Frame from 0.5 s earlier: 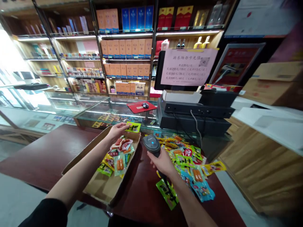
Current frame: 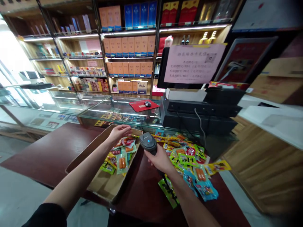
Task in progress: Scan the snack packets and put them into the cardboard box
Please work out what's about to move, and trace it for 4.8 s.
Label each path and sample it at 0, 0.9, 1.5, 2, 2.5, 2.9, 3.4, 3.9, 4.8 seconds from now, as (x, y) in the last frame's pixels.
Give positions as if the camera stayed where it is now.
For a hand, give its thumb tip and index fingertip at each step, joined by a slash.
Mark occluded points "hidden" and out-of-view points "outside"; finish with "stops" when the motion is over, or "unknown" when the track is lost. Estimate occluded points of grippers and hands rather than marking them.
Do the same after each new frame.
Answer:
gray handheld barcode scanner: (174, 152) (219, 170) (191, 160) (167, 153) (167, 153) (167, 153) (151, 148) (133, 148) (200, 162)
green snack packet: hidden (189, 158) (166, 142) (154, 138) (153, 138) (153, 137) (129, 134) (118, 148) (118, 148)
left hand: (131, 128)/(130, 127) (194, 166)/(196, 157) (172, 150)/(168, 144) (155, 137)/(152, 135) (154, 138)/(151, 136) (153, 137)/(150, 135) (128, 135)/(126, 133) (114, 137)/(114, 136) (185, 152)/(180, 149)

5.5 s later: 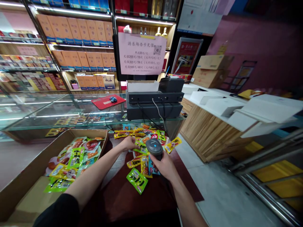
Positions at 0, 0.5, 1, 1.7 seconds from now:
gray handheld barcode scanner: (154, 149) (148, 151) (147, 151) (151, 150)
green snack packet: (141, 149) (137, 135) stops
left hand: (140, 149)/(136, 146) (137, 135)/(135, 135) stops
right hand: (152, 155)/(152, 152) (146, 157)/(147, 153) (144, 157)/(146, 153) (147, 157)/(149, 154)

